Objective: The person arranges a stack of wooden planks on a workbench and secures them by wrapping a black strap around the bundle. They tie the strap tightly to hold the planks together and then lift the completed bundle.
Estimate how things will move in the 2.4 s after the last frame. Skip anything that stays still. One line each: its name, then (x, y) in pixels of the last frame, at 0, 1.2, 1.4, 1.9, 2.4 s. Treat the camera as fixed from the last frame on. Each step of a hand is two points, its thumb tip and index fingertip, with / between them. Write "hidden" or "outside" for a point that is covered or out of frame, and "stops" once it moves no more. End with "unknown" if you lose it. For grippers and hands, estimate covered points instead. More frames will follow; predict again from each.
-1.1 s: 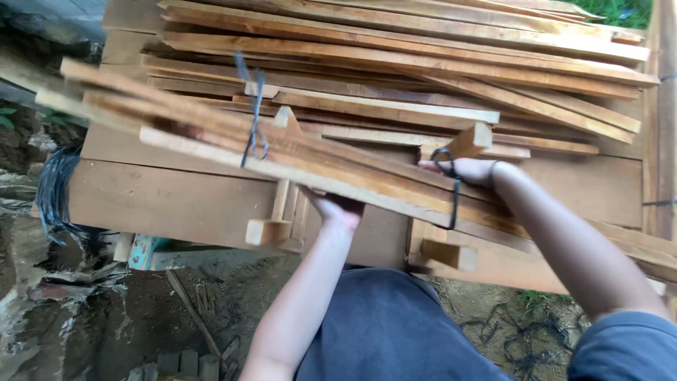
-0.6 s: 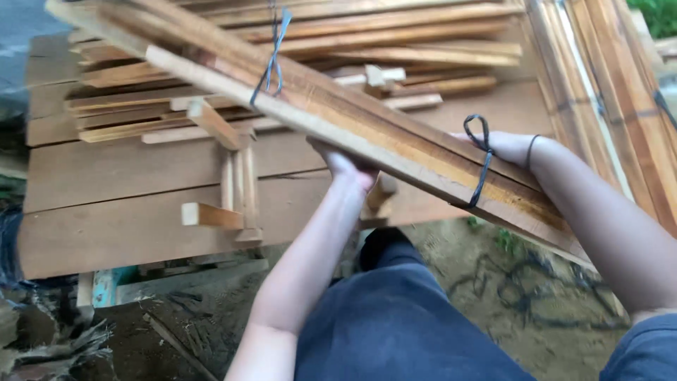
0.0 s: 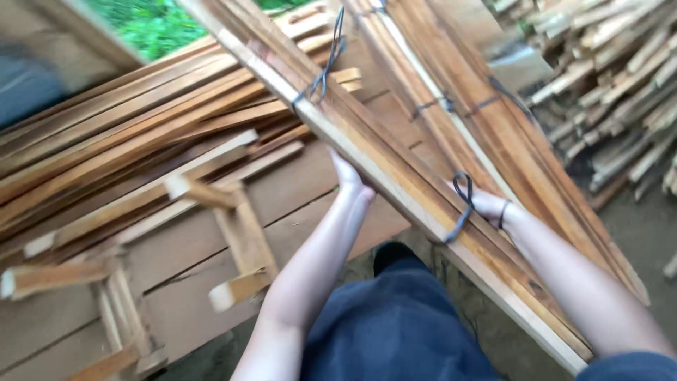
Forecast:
bundle of wooden planks tied with black straps: (396, 169) (430, 84) (427, 83) (413, 96) (420, 93)
left hand: (235, 209)/(260, 196) (404, 26)/(399, 55) (408, 36)/(386, 58) (409, 77)/(378, 82) (404, 77)/(388, 81)
right hand: (444, 195)/(439, 189) (445, 115)/(439, 136) (466, 91)/(468, 87) (423, 160)/(442, 115) (428, 146)/(439, 116)

